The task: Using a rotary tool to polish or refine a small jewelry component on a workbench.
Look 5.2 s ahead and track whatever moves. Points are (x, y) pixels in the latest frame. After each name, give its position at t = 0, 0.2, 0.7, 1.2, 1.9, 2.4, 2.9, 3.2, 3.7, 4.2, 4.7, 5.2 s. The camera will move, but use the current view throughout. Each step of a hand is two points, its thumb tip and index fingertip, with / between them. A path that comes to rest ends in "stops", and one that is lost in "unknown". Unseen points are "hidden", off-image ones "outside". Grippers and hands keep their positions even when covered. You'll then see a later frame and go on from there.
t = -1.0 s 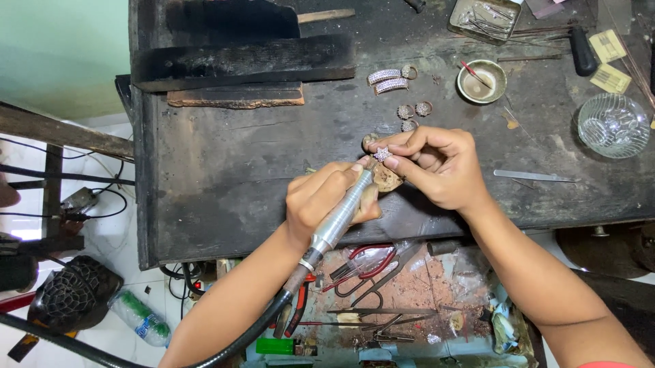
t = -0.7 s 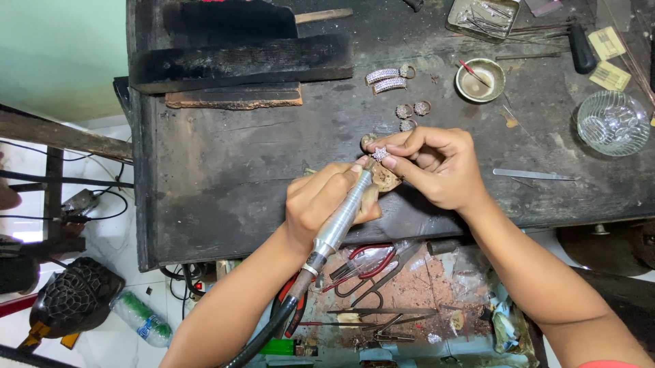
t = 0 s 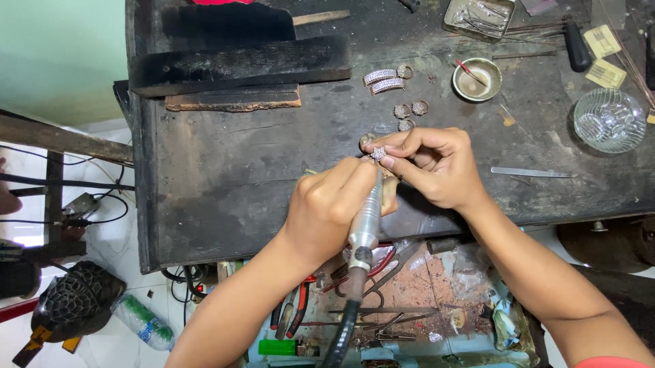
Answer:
silver rotary tool handpiece: (367, 221) (372, 221) (344, 227) (350, 224) (351, 223) (361, 224) (345, 223) (347, 224) (347, 224) (347, 208) (341, 226) (347, 227)
left hand: (383, 174)/(376, 181) (381, 172)/(377, 181) (377, 189)/(364, 183) (377, 189)/(367, 179) (379, 187)/(366, 178) (383, 187)/(371, 179) (376, 185)/(366, 178) (374, 185)/(367, 181) (376, 187)/(368, 180) (375, 171)/(363, 180) (379, 189)/(367, 181) (376, 191)/(366, 180)

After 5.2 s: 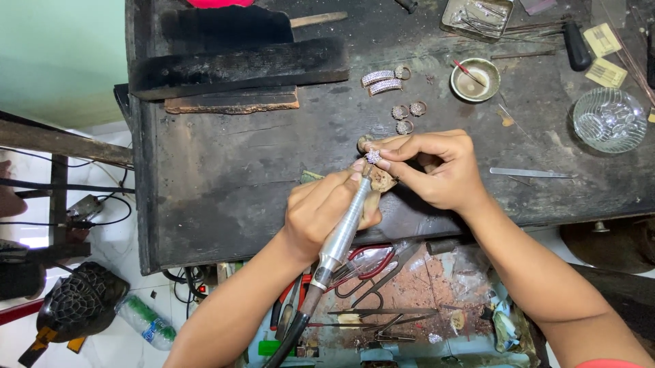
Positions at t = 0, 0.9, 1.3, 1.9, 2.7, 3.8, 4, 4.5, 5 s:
silver rotary tool handpiece: (344, 229) (353, 215) (348, 223) (329, 223) (343, 227) (269, 154) (274, 149) stops
star-shaped jeweled ring: (372, 156) (372, 156) (371, 157) (369, 160) (369, 159) (405, 179) (405, 182) (392, 195) (380, 203)
left hand: (373, 192)/(363, 182) (376, 179)/(363, 180) (375, 185)/(364, 182) (370, 195)/(355, 182) (375, 189)/(363, 185) (296, 130)/(307, 144) (295, 133)/(311, 147) (377, 212)/(361, 170) (373, 208)/(370, 191)
right hand: (374, 162)/(382, 162) (375, 161)/(382, 163) (375, 161)/(382, 163) (372, 165)/(379, 167) (374, 164)/(378, 167) (407, 187)/(415, 170) (410, 191)/(417, 174) (395, 202)/(403, 188) (384, 210)/(391, 194)

